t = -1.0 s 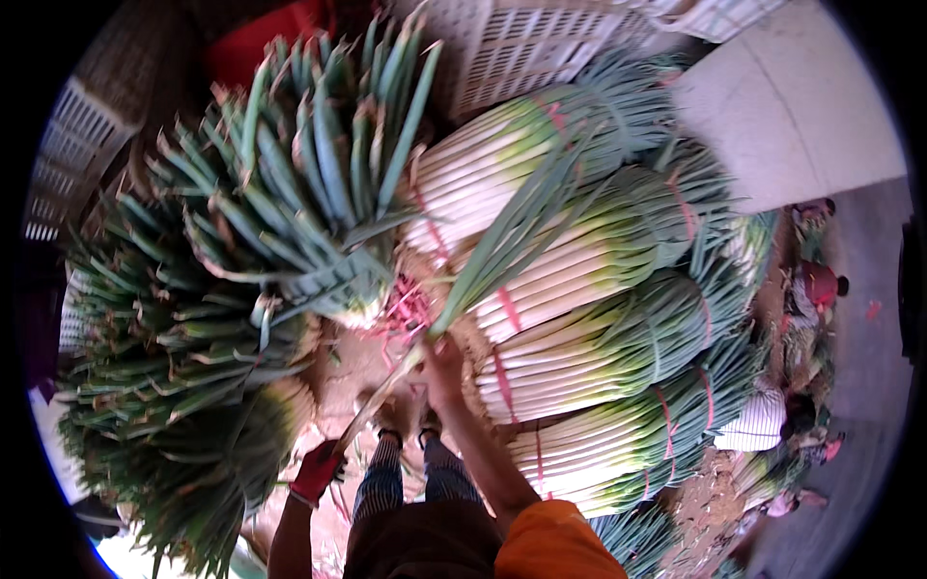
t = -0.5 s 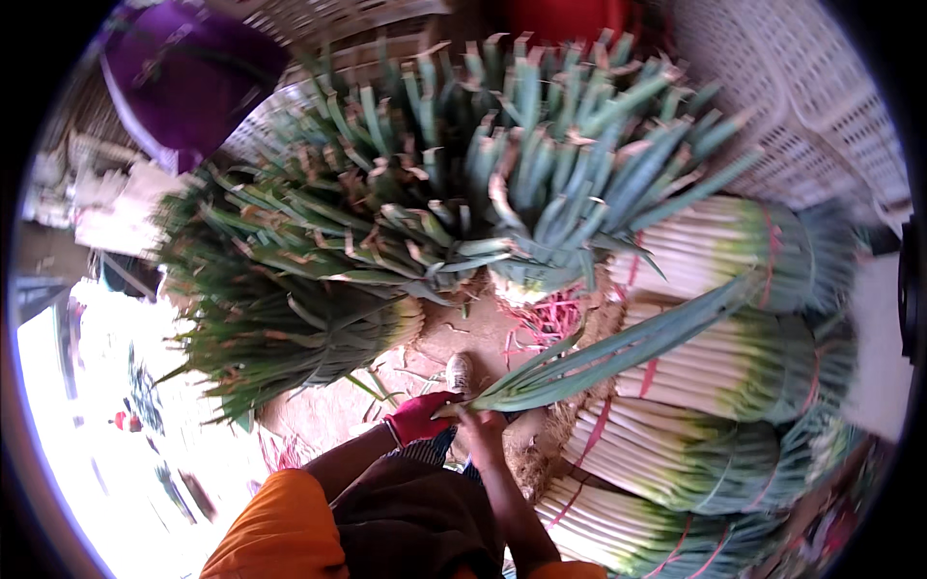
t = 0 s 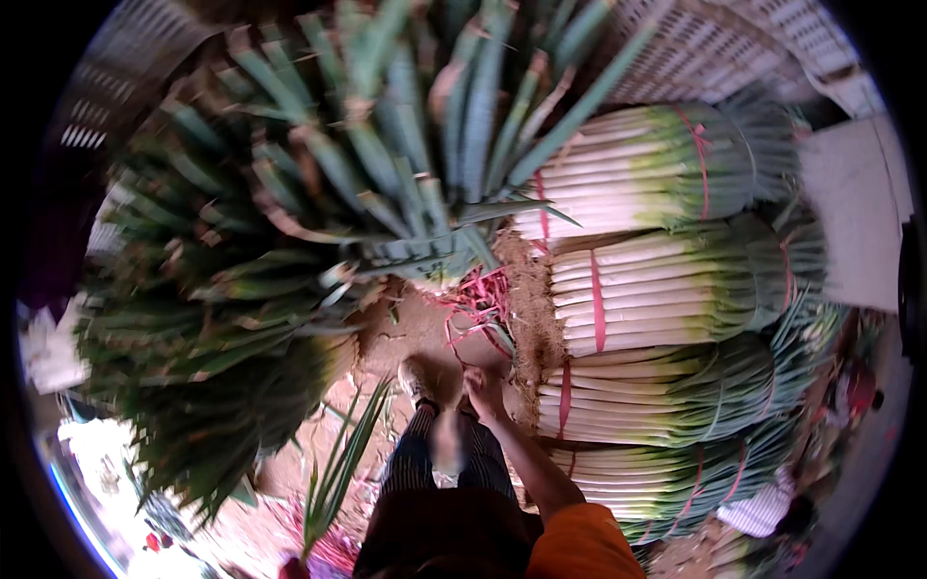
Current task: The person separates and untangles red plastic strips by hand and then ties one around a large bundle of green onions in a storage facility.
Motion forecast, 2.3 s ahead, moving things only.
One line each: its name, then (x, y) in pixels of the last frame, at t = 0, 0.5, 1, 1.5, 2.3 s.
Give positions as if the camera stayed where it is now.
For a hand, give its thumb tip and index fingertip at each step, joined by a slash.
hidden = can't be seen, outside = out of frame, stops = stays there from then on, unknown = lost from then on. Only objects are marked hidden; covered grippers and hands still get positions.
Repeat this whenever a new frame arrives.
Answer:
long green onion: (330, 485) (353, 446) (379, 404) (372, 413) (276, 508)
red plastic strip: hidden hidden hidden (486, 278) (483, 333)
left hand: (302, 557)/(303, 557) (325, 442)/(325, 445) (328, 413)/(326, 417) (336, 421)/(334, 425) (284, 546)/(282, 554)
right hand: (464, 379)/(466, 376) (472, 272)/(483, 258) (470, 263)/(472, 258) (464, 269)/(470, 254) (487, 352)/(492, 338)

